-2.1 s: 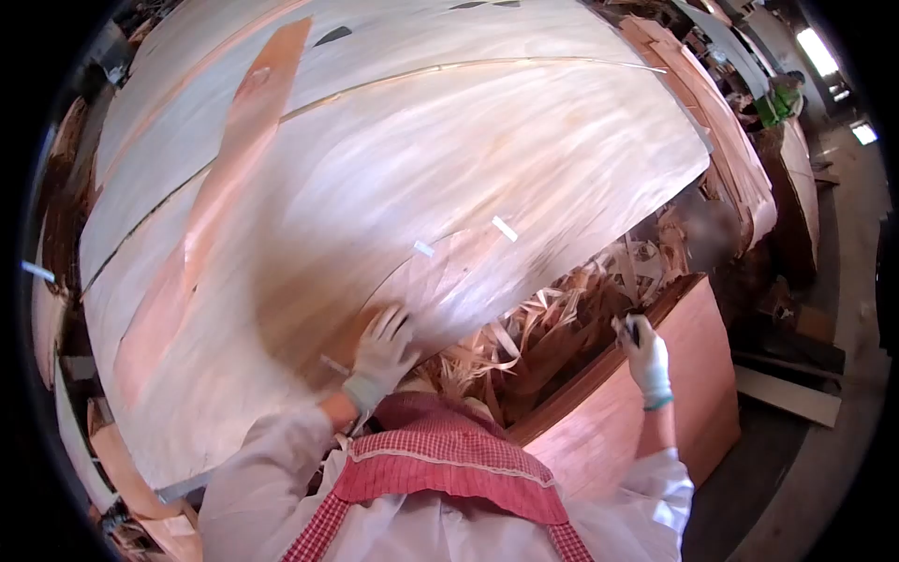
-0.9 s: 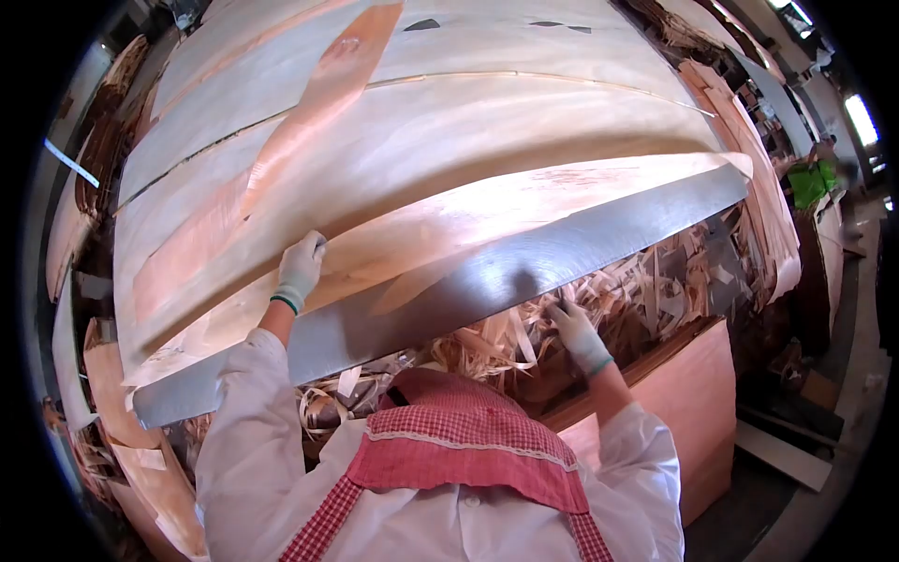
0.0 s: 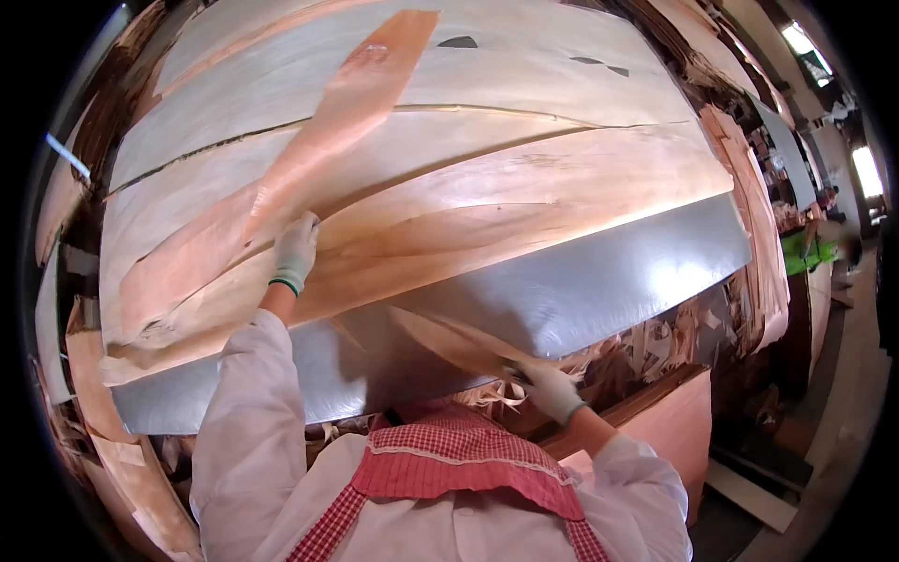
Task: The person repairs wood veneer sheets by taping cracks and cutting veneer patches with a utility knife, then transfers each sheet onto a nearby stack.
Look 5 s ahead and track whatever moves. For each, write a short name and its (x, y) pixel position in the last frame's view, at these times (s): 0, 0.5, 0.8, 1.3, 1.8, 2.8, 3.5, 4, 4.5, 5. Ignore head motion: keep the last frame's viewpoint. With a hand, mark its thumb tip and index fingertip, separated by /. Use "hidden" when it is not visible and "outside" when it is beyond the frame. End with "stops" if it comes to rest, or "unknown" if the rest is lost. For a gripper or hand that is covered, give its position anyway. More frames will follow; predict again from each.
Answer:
large pale veneer sheet: (421, 162) (394, 147) (359, 155) (466, 240) (423, 337) (551, 237) (459, 241) stops
long pink veneer strip: (288, 176) (288, 176) (288, 176) (288, 176) (312, 356) (239, 62) (568, 196) (543, 214) (547, 167) (585, 158)
black utility knife: (515, 374) (574, 256) (561, 259) (597, 366) (583, 430) (629, 357) (717, 330) (707, 216) (730, 122) (760, 186)
left hand: (317, 226)/(315, 224) (334, 309)/(341, 310) (287, 320)/(288, 311) (301, 427)/(304, 416) (340, 442)/(342, 441) outside (669, 233)/(669, 227) (686, 232)/(690, 219) (395, 213)/(395, 214) (566, 168)/(564, 167)
right hand: (516, 384)/(517, 365) (572, 217)/(569, 229) (568, 213)/(565, 219) (585, 355)/(584, 360) (579, 413)/(576, 418) (626, 359)/(632, 346) (714, 330)/(714, 321) (707, 218)/(707, 208) (734, 124)/(732, 115) (758, 184)/(757, 180)

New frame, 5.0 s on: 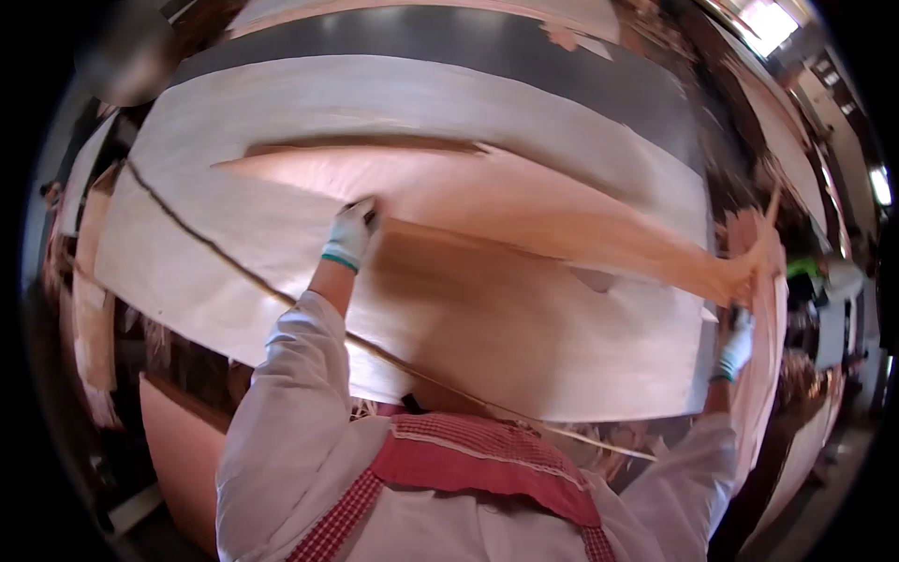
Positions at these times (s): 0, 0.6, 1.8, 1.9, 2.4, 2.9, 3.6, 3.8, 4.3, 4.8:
long pink veneer strip: (492, 204) (472, 227) (452, 231) stops
black utility knife: (733, 318) (675, 327) (359, 209) (383, 222) (536, 285) (552, 281) (266, 156) (287, 152) (429, 175) (653, 312)
left hand: (366, 200)/(369, 198) (342, 211)/(330, 212) (270, 169)/(271, 154) (291, 161)/(288, 146) (462, 202)/(467, 181) (429, 193)/(429, 171) (274, 165)/(260, 143) (276, 163)/(262, 142) (398, 171)/(398, 147) (400, 172)/(406, 152)
right hand: (731, 313)/(734, 308) (668, 322)/(665, 318) (361, 215)/(368, 212) (387, 230)/(394, 225) (550, 290)/(551, 288) (556, 288)/(554, 272) (267, 158)/(270, 154) (297, 151)/(301, 149) (450, 178)/(455, 178) (652, 315)/(654, 304)

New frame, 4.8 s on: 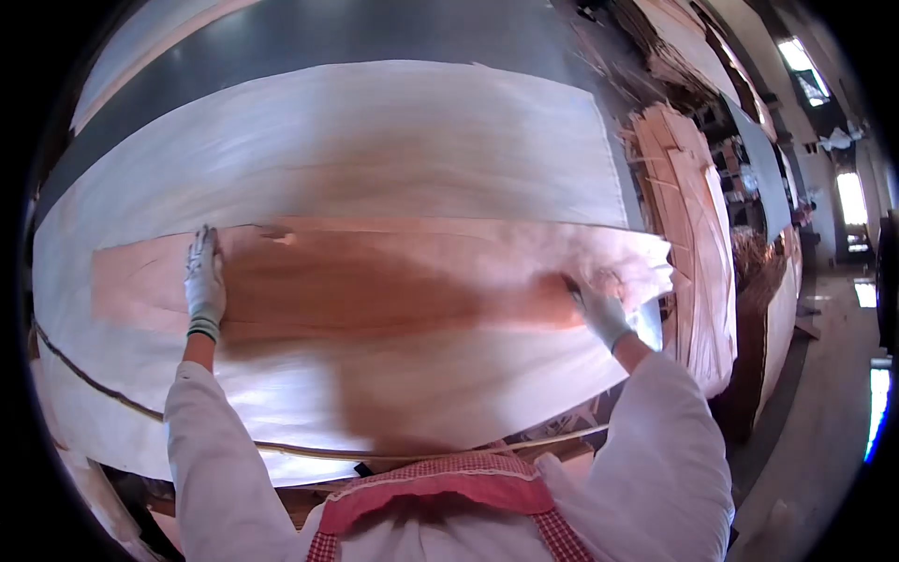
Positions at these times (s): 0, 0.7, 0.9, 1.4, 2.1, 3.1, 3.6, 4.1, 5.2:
long pink veneer strip: (386, 277) (386, 277) (386, 277) (329, 328) (145, 483) (101, 352) (73, 380) hidden (113, 518)
black utility knife: (573, 287) (579, 221) (563, 219) (637, 288) (372, 510) (242, 352) (239, 349) (181, 391) (122, 468)
left hand: (214, 255)/(210, 229) (199, 262)/(184, 264) (200, 263)/(187, 265) (198, 264)/(184, 264) (145, 353)/(143, 340) (86, 320)/(91, 318) unknown
right hand: (572, 291)/(572, 276) (574, 234)/(574, 214) (562, 236)/(559, 212) (633, 299)/(642, 282) (378, 520)/(378, 503) (225, 319)/(231, 328) (223, 325)/(229, 328) (173, 391)/(181, 380) (125, 474)/(128, 468)

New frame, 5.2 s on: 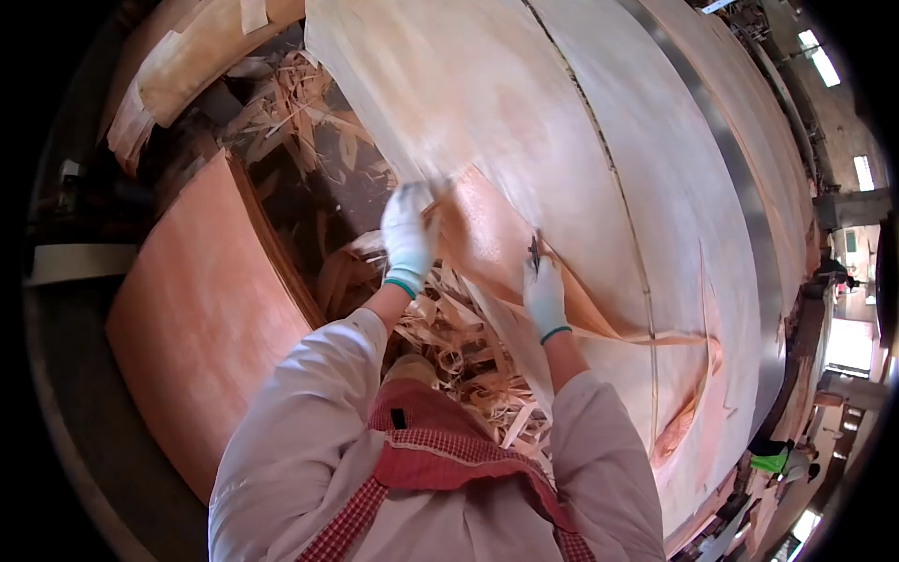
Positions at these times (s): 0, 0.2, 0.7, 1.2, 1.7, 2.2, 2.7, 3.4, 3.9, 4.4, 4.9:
long pink veneer strip: (541, 281) (525, 270) (523, 255) (523, 255) (523, 255) (587, 326) (653, 364) (615, 425) (496, 413) hidden hidden
black utility knife: (535, 253) (523, 243) (500, 246) (496, 205) (588, 269) (595, 343) (695, 417) (581, 530) (585, 520) (589, 508) (584, 529)
left hand: (441, 215)/(430, 193) (477, 212)/(484, 199) (491, 215)/(488, 187) (488, 220)/(487, 181) (494, 229)/(491, 183) (505, 226)/(508, 226) (494, 251)/(507, 228) (474, 395)/(477, 363) (477, 362)/(478, 344) (532, 428)/(536, 414) (584, 489)/(583, 476)
right hand: (527, 258)/(536, 265) (518, 251)/(529, 258) (503, 261)/(511, 260) (507, 217)/(509, 214) (571, 278)/(581, 274) (589, 344)/(592, 341) (691, 417)/(698, 423) (580, 527)/(585, 524) (573, 493)/(569, 486) (578, 518)/(573, 512) (580, 541)/(575, 536)

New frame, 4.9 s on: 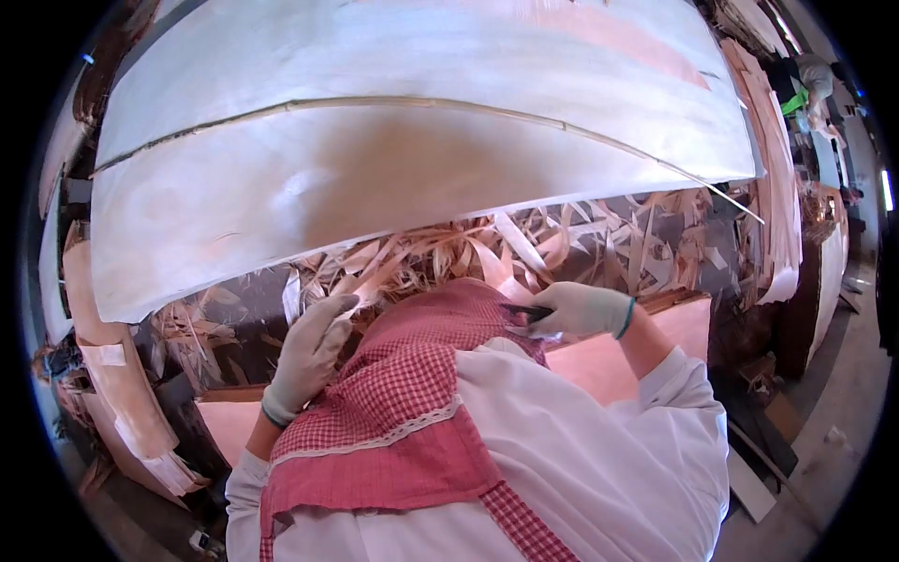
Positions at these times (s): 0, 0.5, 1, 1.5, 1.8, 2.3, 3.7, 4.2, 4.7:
black utility knife: (527, 311) (390, 174) (242, 303) (223, 258) (215, 251) (231, 225) outside (431, 36) outside
short white tape strip: hidden (351, 185) (224, 311) (206, 269) (208, 265) (222, 241) outside outside outside
left hand: (342, 322)/(348, 304) (336, 223)/(342, 203) (209, 311)/(206, 309) (187, 261)/(176, 260) (197, 260)/(183, 257) (218, 260)/(209, 246) (344, 4)/outside (178, 17)/(178, 15) unknown
right hand: (534, 332)/(536, 327) (376, 201)/(383, 188) (241, 314)/(249, 307) (220, 272)/(227, 269) (216, 264)/(223, 258) (227, 243)/(234, 242) outside (417, 9)/(424, 17) outside

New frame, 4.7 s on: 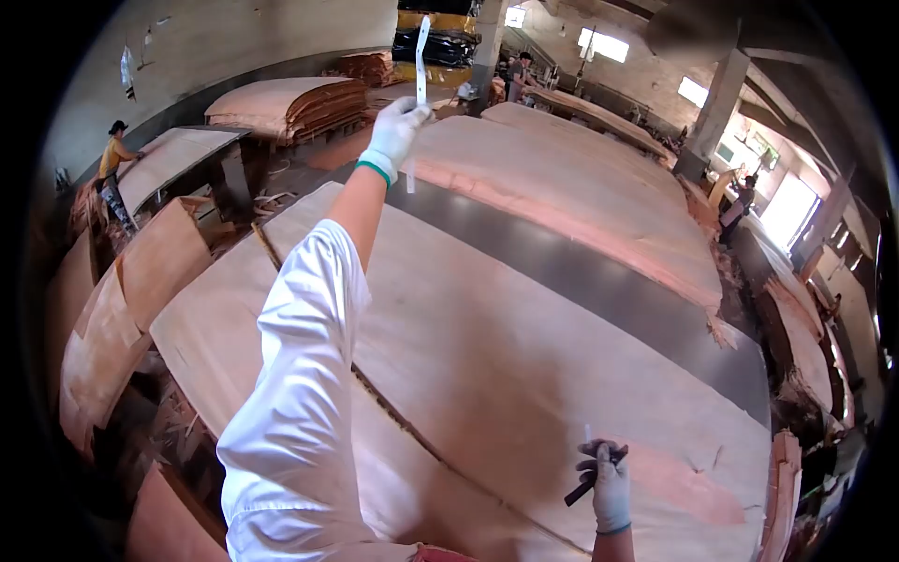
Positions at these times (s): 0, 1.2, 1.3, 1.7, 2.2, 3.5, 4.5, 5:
black utility knife: (593, 478) (553, 422) (613, 451) outside outside (739, 555) (765, 540) (723, 508)
long white tape strip: (417, 126) (459, 326) (554, 485) (675, 546) outside (743, 524) (751, 511) (747, 512)
left hand: (427, 105)/(428, 105) (418, 277)/(436, 278) (495, 360)/(507, 350) outside/(717, 553) (749, 547)/(749, 547) (752, 506)/(756, 496) (748, 513)/(748, 510) (700, 479)/(701, 471)
right hand: (606, 446)/(597, 445) (549, 424)/(571, 399) (601, 460)/(634, 427) outside/(749, 543) outside (743, 539)/(740, 542) (765, 526)/(762, 530) (724, 489)/(721, 487)

